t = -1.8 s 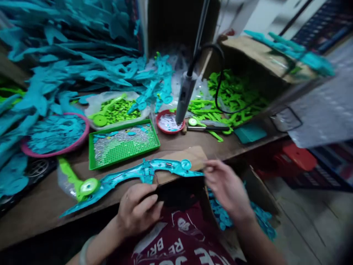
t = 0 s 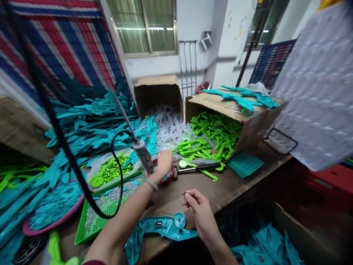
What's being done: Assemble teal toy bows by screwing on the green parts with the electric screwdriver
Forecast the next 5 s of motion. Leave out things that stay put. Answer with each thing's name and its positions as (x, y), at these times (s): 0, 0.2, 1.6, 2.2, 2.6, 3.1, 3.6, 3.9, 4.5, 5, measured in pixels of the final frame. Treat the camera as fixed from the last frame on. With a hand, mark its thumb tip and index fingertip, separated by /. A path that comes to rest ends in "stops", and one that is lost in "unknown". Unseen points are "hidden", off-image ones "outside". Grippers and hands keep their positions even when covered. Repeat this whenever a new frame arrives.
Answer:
green ribbed arm half: hidden hidden (113, 259) outside outside outside outside outside outside outside
thin red and black wire: (185, 200) (188, 199) hidden outside outside (131, 264) (133, 260) (134, 259) (135, 257) (135, 256)
left hand: (178, 156)/(174, 153) (177, 154)/(174, 149) (131, 246)/(141, 245) outside outside outside outside outside outside outside
right hand: (186, 193)/(184, 197) (187, 195)/(185, 198) (162, 201)/(163, 201) outside outside outside outside outside outside outside

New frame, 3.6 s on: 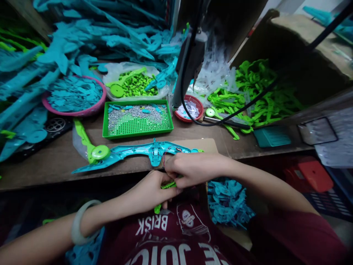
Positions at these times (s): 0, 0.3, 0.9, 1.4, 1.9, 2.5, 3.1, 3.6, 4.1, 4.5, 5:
green ribbed arm half: (168, 185) (168, 185) (171, 182) (172, 181) (165, 128) (169, 129) (165, 133) (169, 137) (168, 148) (170, 147) (162, 180)
thin red and black wire: (164, 162) (163, 162) (163, 161) (163, 160) (167, 144) (171, 141) (170, 145) (175, 189) (170, 191) hidden hidden
left hand: (181, 190)/(177, 197) (179, 188)/(173, 199) (184, 189)/(184, 191) (182, 183)/(178, 193) (158, 140)/(159, 138) (159, 142)/(163, 131) (148, 148)/(155, 133) (166, 156)/(173, 147) (171, 168)/(175, 168) (169, 168)/(177, 155) (173, 187)/(178, 187)
right hand: (177, 184)/(180, 183) (175, 184)/(176, 185) (179, 180)/(179, 182) (179, 179)/(177, 180) (178, 147)/(178, 144) (185, 134)/(185, 141) (186, 137)/(187, 144) (186, 169)/(180, 159) (179, 152)/(182, 152) (169, 176)/(166, 171) (168, 175)/(171, 174)

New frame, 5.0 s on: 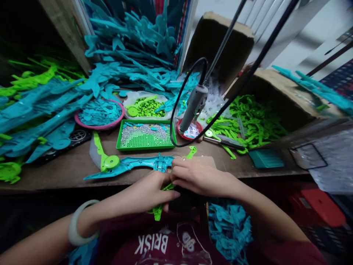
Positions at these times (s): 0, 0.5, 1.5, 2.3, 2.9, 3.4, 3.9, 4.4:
green ribbed arm half: (168, 188) (168, 191) (169, 151) (172, 159) (169, 173) (171, 170) (174, 164) (178, 166)
thin red and black wire: hidden hidden (175, 168) (184, 189) (177, 183) (175, 193) (177, 187) hidden
left hand: (177, 195)/(181, 196) (176, 197)/(180, 198) (158, 162)/(162, 152) (171, 179)/(174, 168) (169, 189)/(170, 165) (171, 178)/(167, 190) (170, 172)/(168, 178) (173, 174)/(172, 180)
right hand: (174, 182)/(176, 183) (172, 186)/(174, 186) (185, 169)/(181, 170) (182, 163)/(180, 165) (181, 168)/(180, 172) (182, 169)/(180, 176) (175, 164)/(174, 168) (183, 165)/(177, 164)

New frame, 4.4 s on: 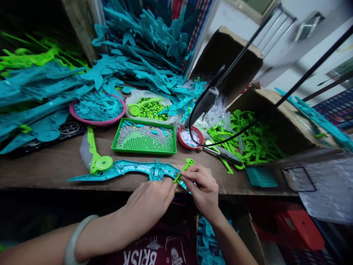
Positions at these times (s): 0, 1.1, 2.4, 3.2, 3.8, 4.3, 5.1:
green ribbed arm half: (178, 177) (187, 178) (205, 176) (206, 177) (205, 174) (201, 177) (197, 180)
left hand: (170, 186)/(168, 192) (183, 186)/(180, 191) (190, 183)/(193, 184) (195, 185)/(198, 185) (196, 184)/(197, 186) (195, 181)/(194, 184) (192, 180)/(189, 184)
right hand: (183, 178)/(178, 176) (189, 177)/(187, 174) (218, 164)/(218, 169) (218, 164)/(218, 168) (214, 169)/(214, 166) (204, 179)/(202, 179) (199, 177)/(202, 181)

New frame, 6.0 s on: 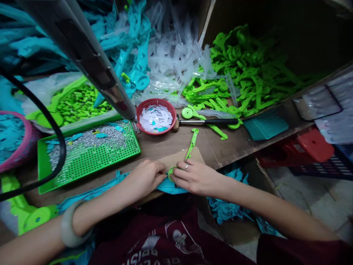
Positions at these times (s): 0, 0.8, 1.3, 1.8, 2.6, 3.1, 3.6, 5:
translucent plastic blade: hidden hidden hidden hidden (237, 48) (200, 156) (194, 154) (203, 147)
thin red and black wire: (167, 175) (161, 177) (147, 184) (131, 193) stops
left hand: (164, 175)/(159, 183) (157, 174)/(154, 181) (160, 172)/(164, 174) (167, 190)/(166, 180) (170, 193)/(167, 182) (182, 190)/(180, 179) (182, 190)/(183, 173) (182, 189)/(179, 172)
right hand: (178, 182)/(172, 177) (179, 184)/(173, 179) (177, 184)/(178, 181) (172, 86)/(172, 88) (216, 106)/(211, 108) (189, 167)/(191, 162) (187, 164)/(195, 152) (219, 68)/(219, 70)

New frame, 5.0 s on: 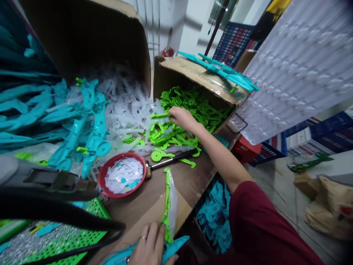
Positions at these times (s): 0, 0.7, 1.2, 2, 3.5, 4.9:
green ribbed arm half: (167, 210) (167, 210) (167, 210) hidden (171, 230) (155, 256)
translucent plastic blade: (173, 205) (173, 205) (173, 205) (173, 205) (174, 223) hidden
green smooth arm cover: (161, 116) (160, 196) (174, 198) (168, 205) (171, 208) (152, 249)
grey electric screwdriver: (47, 180) (47, 180) (47, 180) (47, 180) (47, 180) (87, 168)
left hand: (173, 247)/(165, 225) (157, 226)/(155, 220) (164, 252)/(149, 235) (165, 255)/(167, 237) (173, 220)/(174, 218) (75, 241)/(88, 226)
right hand: (170, 119)/(170, 120) (159, 249)/(148, 216) (172, 247)/(164, 217) (172, 257)/(162, 223) (170, 179)/(169, 178) (56, 192)/(88, 172)

